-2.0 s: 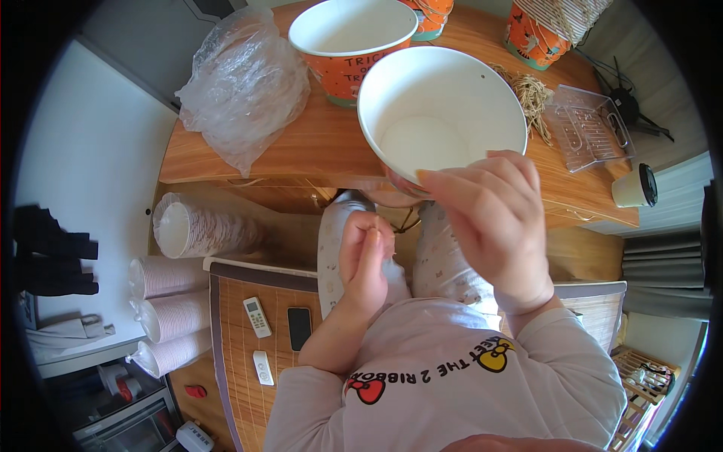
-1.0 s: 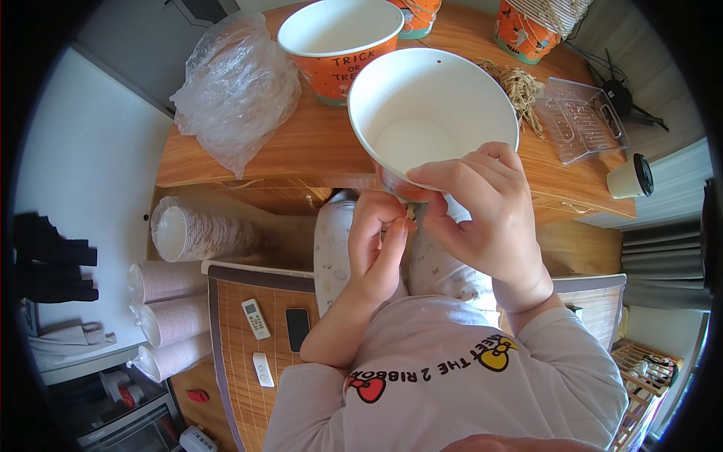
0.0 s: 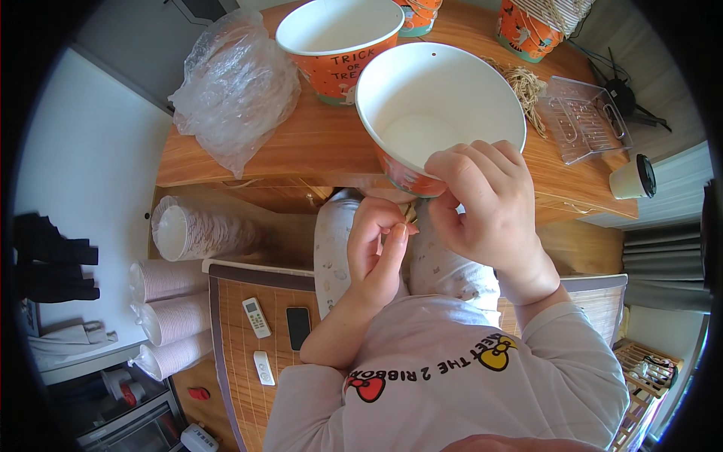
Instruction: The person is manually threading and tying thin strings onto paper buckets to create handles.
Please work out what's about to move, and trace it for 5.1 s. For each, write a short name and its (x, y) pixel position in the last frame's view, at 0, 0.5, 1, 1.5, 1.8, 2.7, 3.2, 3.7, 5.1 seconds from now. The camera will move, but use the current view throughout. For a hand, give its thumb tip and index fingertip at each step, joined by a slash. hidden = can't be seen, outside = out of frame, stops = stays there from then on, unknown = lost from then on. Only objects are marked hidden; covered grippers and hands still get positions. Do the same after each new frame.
thin tan string: (410, 216) (412, 213) (425, 196) (430, 183) (431, 180) (427, 180) (420, 182) (416, 184) (462, 230)
left hand: (402, 226)/(405, 229) (406, 223)/(408, 228) (427, 203)/(425, 204) (428, 193)/(426, 194) (430, 189)/(426, 192) (423, 186)/(416, 193) (419, 189)/(414, 191) (413, 192)/(408, 193) (453, 235)/(449, 235)
right hand: (443, 189)/(436, 173) (467, 182)/(459, 161) (462, 181)/(467, 148) (463, 179)/(479, 133) (466, 177)/(483, 131) (463, 172)/(499, 138) (594, 141)/(628, 143) (609, 127)/(612, 125) (473, 233)/(476, 226)

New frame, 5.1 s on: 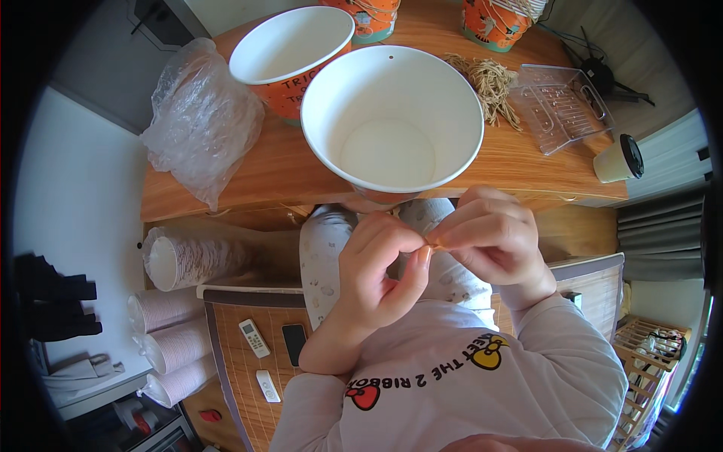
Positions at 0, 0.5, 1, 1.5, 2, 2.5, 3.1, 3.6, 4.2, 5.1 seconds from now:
thin tan string: (432, 245) (427, 246) (388, 201) (398, 199) (404, 206) (396, 211) (397, 216) (401, 233) (399, 217) (392, 219)
left hand: (424, 250)/(420, 251) (417, 246)/(412, 251) (385, 208)/(375, 220) (391, 200)/(385, 204) (394, 204)/(384, 208) (379, 224)/(388, 215) (395, 224)/(397, 215) (395, 222)/(393, 213) (392, 225)/(388, 214) (393, 249)/(394, 231)
right hand: (443, 247)/(443, 242) (432, 244)/(434, 238) (450, 217)/(468, 206) (421, 204)/(404, 165) (423, 210)/(389, 175) (420, 268)/(410, 267) (398, 255)/(409, 232) (403, 278)/(406, 263) (406, 248)/(421, 235) (409, 252)/(407, 240)

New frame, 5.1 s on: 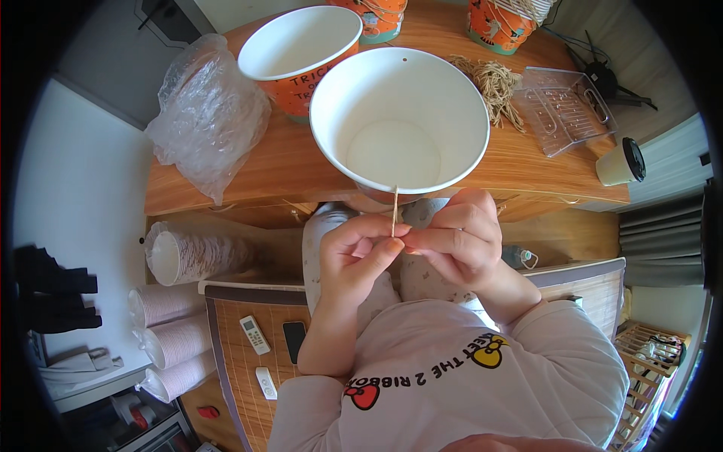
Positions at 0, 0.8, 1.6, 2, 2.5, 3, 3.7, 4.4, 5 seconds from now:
thin tan string: (395, 216) (376, 216) (383, 217) (384, 215) (384, 217) (384, 216) (392, 220) (398, 219) (403, 222)
left hand: (396, 246)/(397, 227) (364, 229)/(356, 227) (377, 246)/(367, 229) (377, 248)/(367, 229) (371, 243)/(364, 233) (375, 243)/(368, 234) (382, 235)/(379, 232) (398, 230)/(392, 228) (400, 231)/(393, 229)
right hand: (412, 249)/(410, 236) (386, 240)/(373, 220) (385, 235)/(397, 217) (390, 241)/(392, 228) (392, 242)/(393, 230) (389, 242)/(406, 231) (401, 236)/(423, 225) (414, 235)/(452, 216) (424, 238)/(464, 207)

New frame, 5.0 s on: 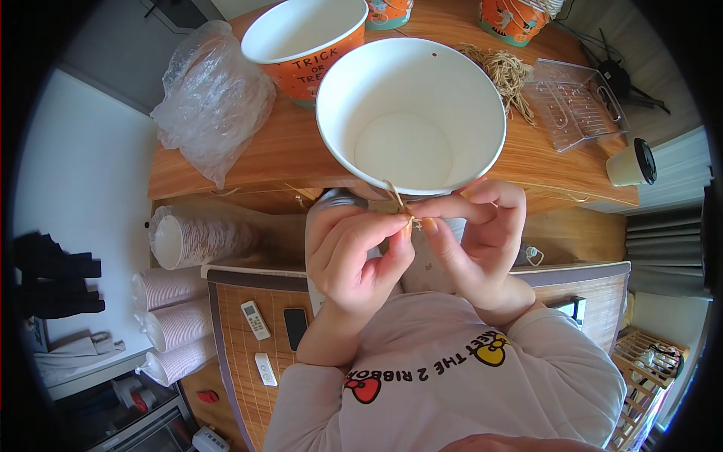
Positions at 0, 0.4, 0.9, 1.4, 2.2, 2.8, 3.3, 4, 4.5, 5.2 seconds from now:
orange paper bucket with white interior: (410, 119) (411, 119) (410, 118) (408, 119) (406, 119) (405, 109) (405, 107) (395, 159) (400, 140) (409, 134)
thin tan string: (404, 209) (405, 209) (405, 210) (403, 206) (401, 215) (404, 208) (395, 223) (431, 179) (401, 165) (456, 158)
left hand: (401, 218)/(395, 216) (404, 219)/(400, 217) (390, 216)/(388, 201) (401, 217)/(400, 207) (394, 210)/(397, 208) (402, 230)/(406, 222) (392, 196)/(396, 188) (290, 233)/(304, 241) (293, 254)/(281, 174) (419, 212)/(269, 128)
right hand: (426, 227)/(469, 196) (422, 227)/(464, 196) (418, 223)/(452, 193) (413, 220)/(444, 195) (412, 240)/(441, 217) (408, 249)/(431, 229) (397, 269)/(407, 256) (545, 124)/(529, 141) (532, 169)/(520, 191) (524, 309)/(497, 319)

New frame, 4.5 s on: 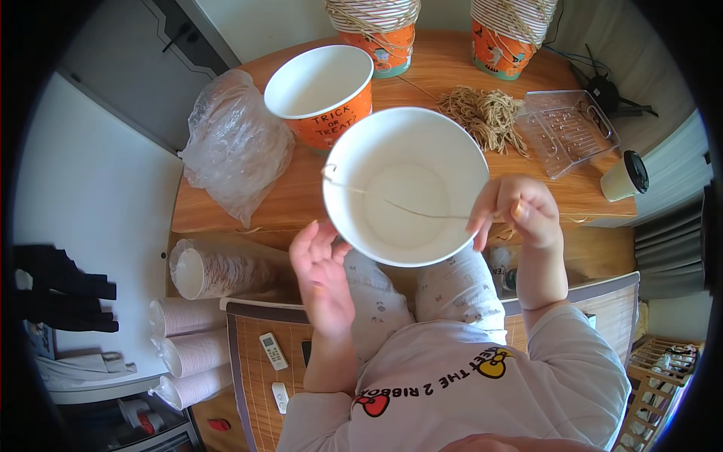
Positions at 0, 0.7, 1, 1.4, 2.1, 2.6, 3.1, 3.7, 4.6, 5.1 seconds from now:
orange paper bucket with white interior: (406, 186) (414, 180) (435, 172) stops
thin tan string: (407, 209) (451, 201) (456, 208) (462, 214) (484, 189) (497, 187) (496, 184) (495, 180) (487, 169) (489, 177)
left hand: (319, 286)/(305, 218) (424, 248)/(295, 178) (377, 237)/(328, 210) (442, 293)/(462, 268) (420, 277)/(422, 293) (429, 291)/(430, 286) (431, 294)/(433, 289) (422, 278)/(421, 275) (417, 240)/(415, 242) (418, 241)/(414, 239)
right hand: (517, 203)/(511, 223) (515, 323)/(495, 335) (461, 315)/(443, 316) (444, 306)/(436, 290) (495, 304)/(525, 293) (434, 290)/(446, 278) (446, 291)/(443, 288) (441, 301)/(449, 285) (469, 242)/(428, 221) (455, 258)/(419, 222)

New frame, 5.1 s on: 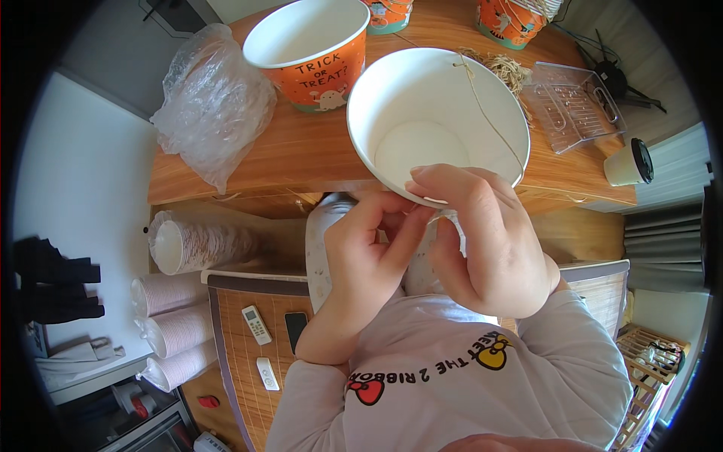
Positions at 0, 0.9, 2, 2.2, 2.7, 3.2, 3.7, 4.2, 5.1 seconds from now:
left hand: (417, 207)/(412, 204) (420, 227)/(422, 215) (420, 231)/(409, 218) (419, 231)/(412, 219) (427, 258)/(428, 228) (414, 237)/(409, 221) (399, 217)/(403, 210) (405, 221)/(400, 213) (406, 233)/(403, 223)
right hand: (460, 228)/(423, 184) (436, 251)/(448, 233) (433, 265)/(443, 251) (432, 251)/(443, 235) (429, 256)/(436, 239) (432, 241)/(434, 225) (427, 228)/(421, 208) (429, 229)/(437, 217) (427, 224)/(435, 214)

